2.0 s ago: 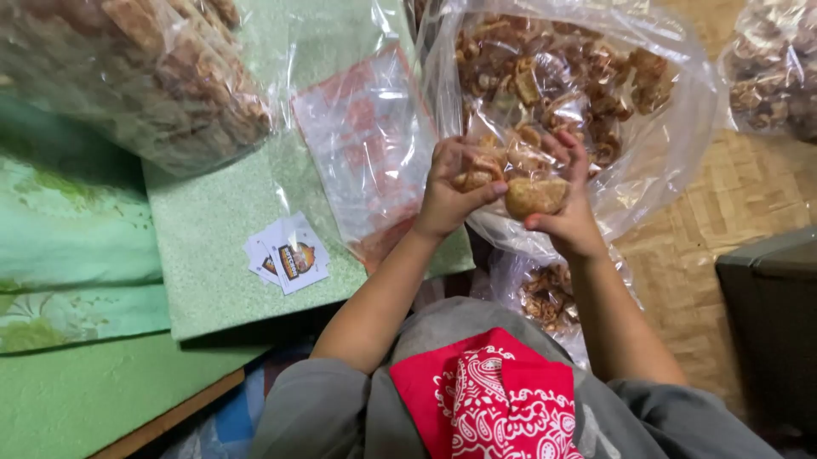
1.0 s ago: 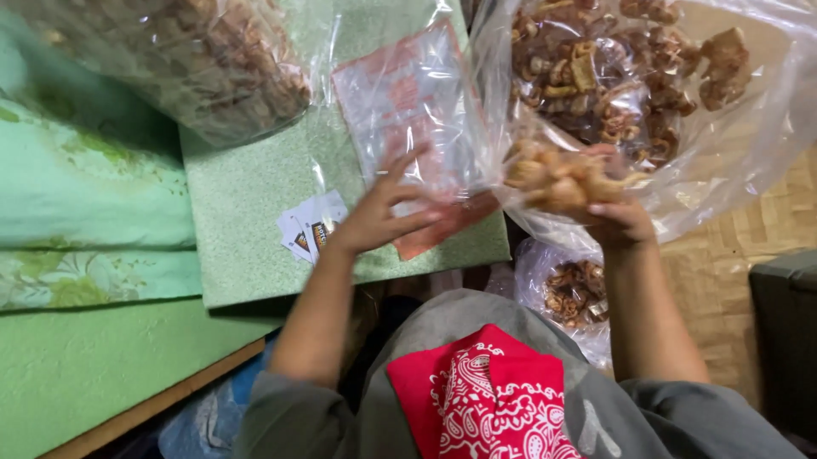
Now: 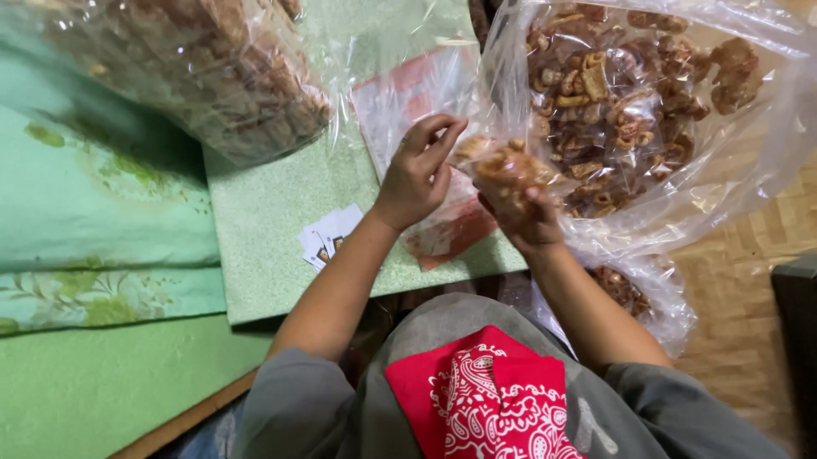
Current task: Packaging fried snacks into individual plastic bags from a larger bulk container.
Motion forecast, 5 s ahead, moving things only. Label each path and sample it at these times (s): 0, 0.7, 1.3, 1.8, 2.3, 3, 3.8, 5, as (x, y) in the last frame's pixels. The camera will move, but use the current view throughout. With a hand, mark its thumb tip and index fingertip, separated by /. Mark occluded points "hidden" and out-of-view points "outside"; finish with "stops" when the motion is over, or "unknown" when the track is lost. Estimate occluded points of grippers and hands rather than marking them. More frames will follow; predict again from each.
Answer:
clear plastic packaging bag: (424, 140) (414, 144) (415, 162) (420, 188) (429, 187) (428, 183) (425, 180) (424, 167)
bunch of small snack packets: (508, 172) (449, 132) (413, 144) (425, 167) (429, 182) (419, 131) (411, 140) (411, 125)
left hand: (441, 156)/(466, 121) (463, 155)/(466, 119) (472, 247)/(508, 234) (371, 174)/(352, 161) (407, 185)/(402, 157) (430, 269)/(402, 215) (392, 170)/(369, 152) (407, 174)/(378, 147)
right hand: (526, 180)/(512, 160) (440, 165)/(461, 117) (418, 171)/(410, 153) (425, 194)/(458, 144) (417, 225)/(457, 145) (437, 138)/(427, 122) (428, 185)/(465, 124) (425, 157)/(440, 131)

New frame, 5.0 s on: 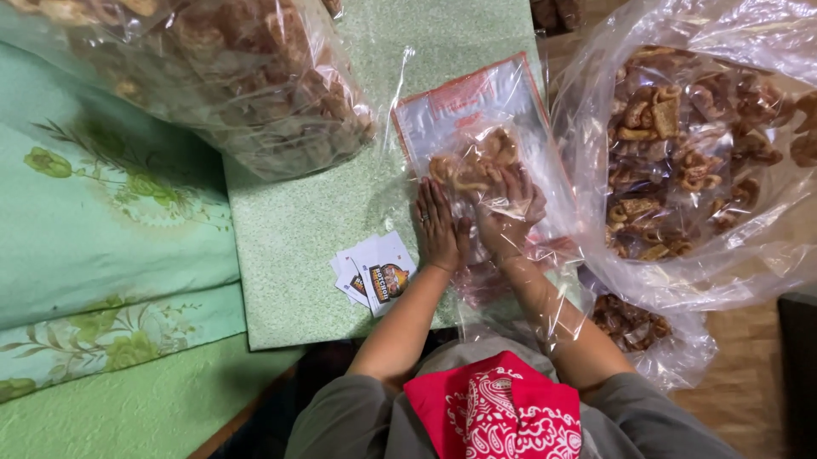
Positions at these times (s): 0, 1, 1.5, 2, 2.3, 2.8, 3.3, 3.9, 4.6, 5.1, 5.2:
bunch of small snack packets: (475, 162) (489, 148) stops
bunch of small snack packets: hidden hidden hidden (725, 192) (681, 172) (739, 204) (653, 151) (731, 210) (667, 241) (675, 295) (711, 294)
left hand: (471, 218)/(435, 183) (470, 203)/(434, 181) (455, 170)/(436, 139) (724, 215)/(694, 142) (668, 176)/(651, 142) (725, 207)/(713, 177) (624, 147)/(619, 142) (734, 212)/(724, 191) (664, 265)/(649, 163) (669, 354)/(667, 223) (645, 379)/(645, 293)
right hand: (488, 198)/(510, 173) (526, 298)/(509, 266) (665, 217)/(696, 161) (808, 205)/(762, 163) (653, 219)/(690, 200) (773, 195)/(786, 176) (674, 149)/(685, 140) (805, 233)/(801, 185) (652, 280)/(711, 211) (665, 306)/(708, 258) (714, 317)/(747, 271)

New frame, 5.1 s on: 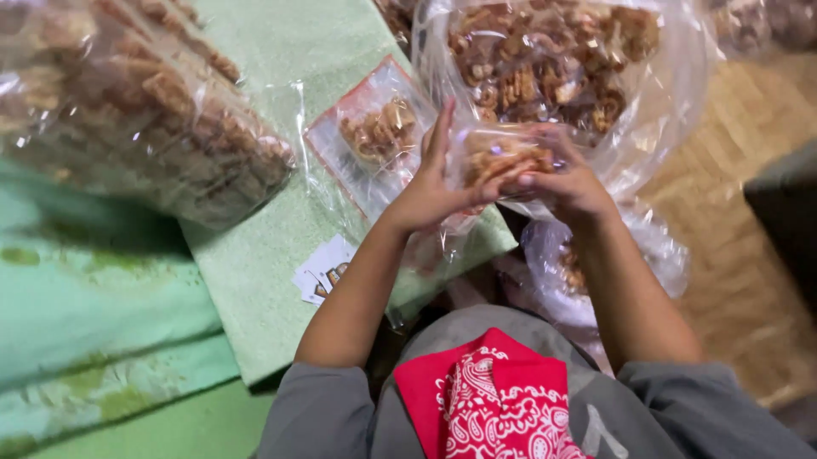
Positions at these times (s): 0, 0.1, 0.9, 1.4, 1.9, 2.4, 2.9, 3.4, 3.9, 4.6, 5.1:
clear plastic packaging bag: (396, 179) (396, 179) (408, 171) (417, 174) (409, 181) (408, 171) (379, 160) (395, 163) (386, 178) (401, 175) (399, 182)
bunch of small snack packets: (378, 129) (378, 129) (378, 129) (378, 129) (378, 129) (378, 129) (378, 129) (378, 129) (378, 129) (362, 122) (363, 127)
bunch of small snack packets: (504, 162) (538, 154) (528, 204) (463, 211) (430, 209) (384, 186) (344, 161) (351, 165) (336, 171) (348, 195) (347, 200)
left hand: (501, 201)/(459, 106) (490, 226)/(463, 161) (467, 210)/(493, 179) (494, 242)/(521, 165) (335, 166)/(329, 146) (360, 200)/(325, 183) (407, 261)/(363, 213) (349, 211)/(320, 203) (400, 265)/(373, 212) (372, 167)/(371, 133) (375, 178)/(369, 140)
right hand: (513, 179)/(529, 130) (546, 170)/(554, 125) (550, 205)/(524, 193) (477, 257)/(481, 194) (441, 238)/(437, 207) (385, 218)/(392, 181) (355, 205)/(360, 178) (357, 208)/(360, 168) (358, 194)/(347, 160) (372, 208)/(358, 184) (376, 149)/(378, 147)

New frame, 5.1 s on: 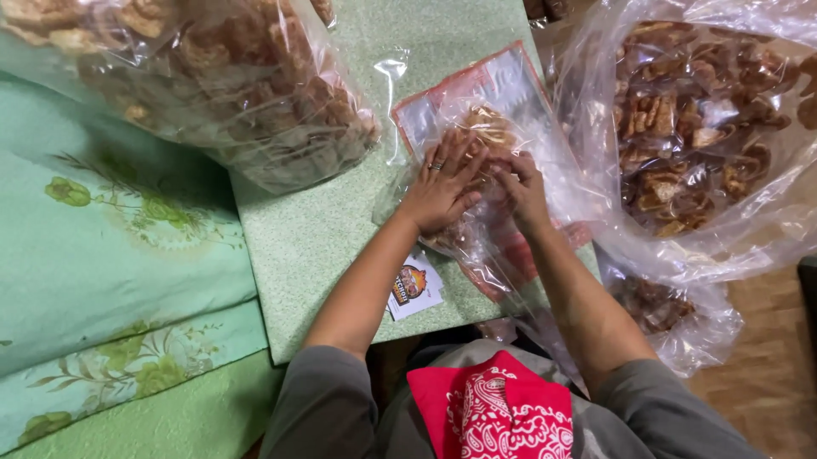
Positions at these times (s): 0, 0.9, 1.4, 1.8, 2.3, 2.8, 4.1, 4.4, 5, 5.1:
clear plastic packaging bag: (483, 191) (484, 194) (491, 190) (487, 191) (492, 185) (479, 183) (489, 170) stops
bunch of small snack packets: (483, 134) (473, 131) (476, 120) (476, 122) (467, 120) stops
bunch of small snack packets: (444, 214) (443, 216) (446, 202) (442, 212) (432, 180) (420, 169) (400, 173) stops
bunch of small snack packets: hidden hidden hidden hidden hidden hidden (716, 203) (689, 188) (694, 181) (707, 176)
left hand: (484, 198)/(488, 153) (480, 197)/(488, 157) (471, 157)/(487, 124) (469, 190)/(480, 156) (475, 250)/(493, 220) (476, 243)/(492, 207) (739, 208)/(692, 154) (714, 200)/(679, 179) (718, 186)/(699, 166) (703, 177)/(682, 157)
right hand: (491, 163)/(493, 161) (502, 163)/(502, 134) (519, 173)/(519, 157) (490, 186)/(487, 167) (450, 252)/(445, 226) (436, 238)/(433, 210) (740, 217)/(742, 220) (684, 155)/(687, 121) (728, 148)/(690, 142) (710, 147)/(701, 127)

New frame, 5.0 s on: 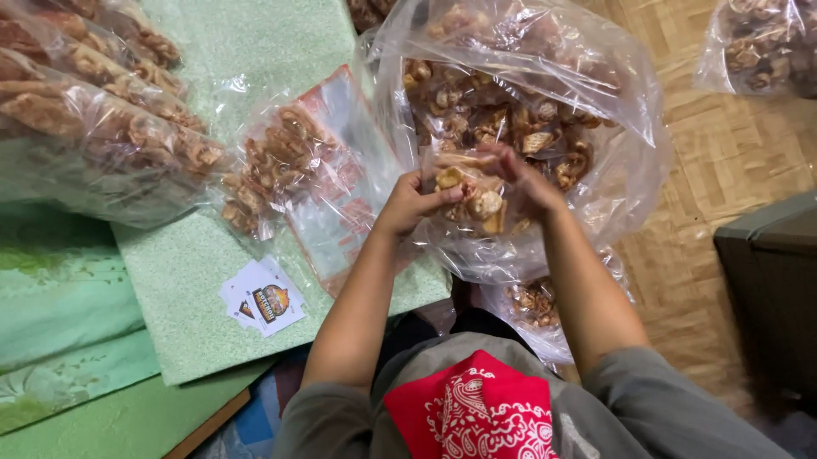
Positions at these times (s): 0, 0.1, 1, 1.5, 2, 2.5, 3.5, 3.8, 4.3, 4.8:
clear plastic packaging bag: (309, 191) (309, 191) (309, 191) (309, 191) (309, 191) (316, 206) (308, 210) (303, 208) (316, 206) (300, 202)
bunch of small snack packets: (470, 191) (466, 188) (488, 216) (486, 225) (455, 240) (483, 268) (353, 245) (327, 197) (317, 206) (302, 199)
left hand: (468, 198)/(458, 180) (458, 191)/(448, 171) (479, 223)/(472, 212) (492, 254)/(463, 208) (463, 284)/(415, 197) (393, 310)/(401, 301) (363, 310)/(368, 275) (359, 334)/(371, 291) (304, 248)/(282, 219) (322, 266)/(299, 226)
right hand: (501, 158)/(483, 152) (502, 154)/(499, 134) (559, 211)/(533, 157) (499, 252)/(509, 188) (460, 276)/(466, 210) (520, 284)/(487, 227) (379, 277)/(373, 234) (326, 242)/(331, 194) (307, 248)/(311, 211) (295, 244)/(316, 190)

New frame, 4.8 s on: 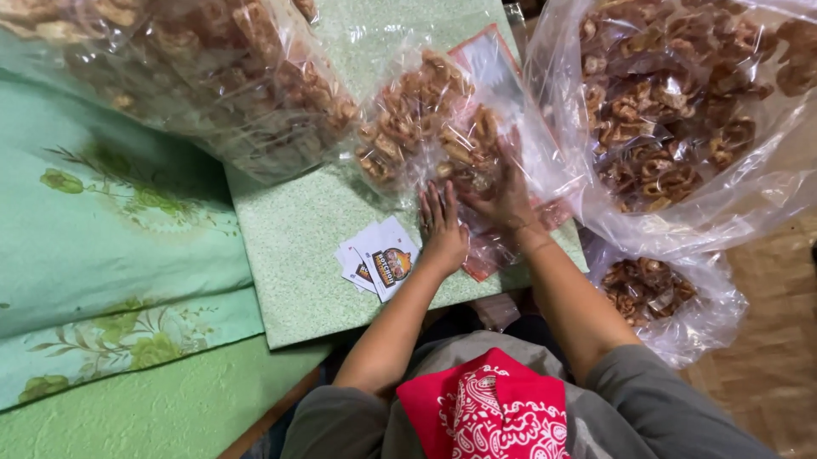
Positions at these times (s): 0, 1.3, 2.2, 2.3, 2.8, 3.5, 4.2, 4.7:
clear plastic packaging bag: (447, 159) (454, 162) (462, 159) (460, 155) (478, 144) stops
bunch of small snack packets: hidden hidden hidden hidden hidden (619, 132) (673, 135) (611, 138)
left hand: (465, 227)/(450, 182) (463, 227)/(461, 197) (461, 219)/(453, 179) (465, 213)/(451, 185) (578, 171)/(560, 152) (627, 135)/(593, 108) (674, 145)/(657, 104) (592, 148)/(588, 139)
right hand: (455, 197)/(498, 136) (475, 198)/(502, 175) (531, 242)/(526, 224) (571, 243)/(562, 237) (650, 119)/(649, 113) (632, 121)/(640, 98) (740, 118)/(706, 112) (594, 207)/(603, 205)

